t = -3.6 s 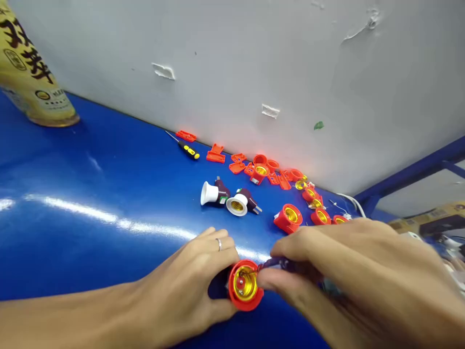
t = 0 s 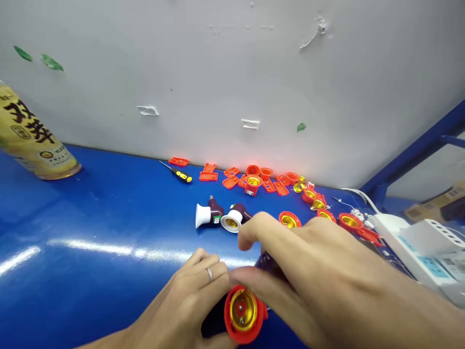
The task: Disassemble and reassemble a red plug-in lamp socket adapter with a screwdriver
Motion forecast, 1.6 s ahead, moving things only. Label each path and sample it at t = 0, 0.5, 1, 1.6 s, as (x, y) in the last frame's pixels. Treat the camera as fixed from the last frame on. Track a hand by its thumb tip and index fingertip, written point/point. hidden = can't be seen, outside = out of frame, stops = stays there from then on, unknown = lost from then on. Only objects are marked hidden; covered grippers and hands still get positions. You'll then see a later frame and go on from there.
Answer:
dark red-handled screwdriver: (267, 264) (276, 278) (262, 289) (247, 293)
left hand: (236, 310)/(239, 302) (235, 320)/(233, 307) (234, 309)/(231, 316) (235, 297)/(227, 321)
right hand: (258, 279)/(252, 284) (280, 277)/(302, 312) (259, 303)/(302, 319) (244, 295)/(273, 326)

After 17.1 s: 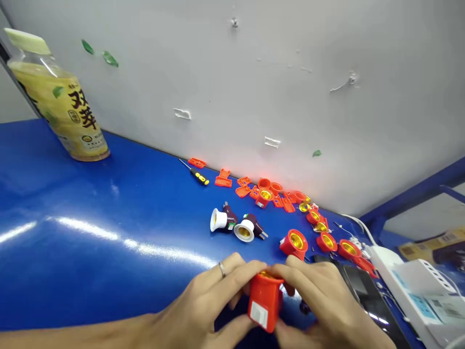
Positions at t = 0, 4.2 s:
dark red-handled screwdriver: (304, 306) (327, 288)
right hand: (292, 295)/(279, 287) (340, 275)/(338, 304)

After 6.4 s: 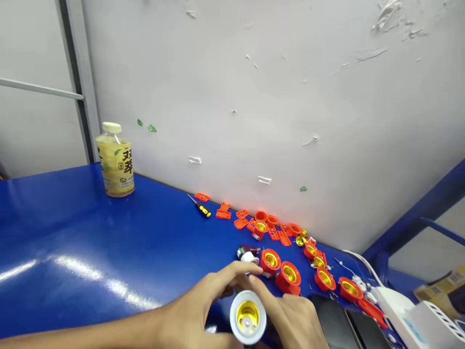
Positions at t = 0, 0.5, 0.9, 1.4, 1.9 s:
white and maroon socket adapter: (248, 316) (241, 313) (248, 332) stops
left hand: (241, 347)/(261, 271) (237, 338)/(252, 304) outside/(262, 320) (239, 348)/(252, 348) outside/(250, 347)
right hand: (260, 342)/(252, 284) (248, 326)/(256, 275) (327, 257)/(350, 313) (267, 277)/(292, 316) (259, 285)/(277, 327)

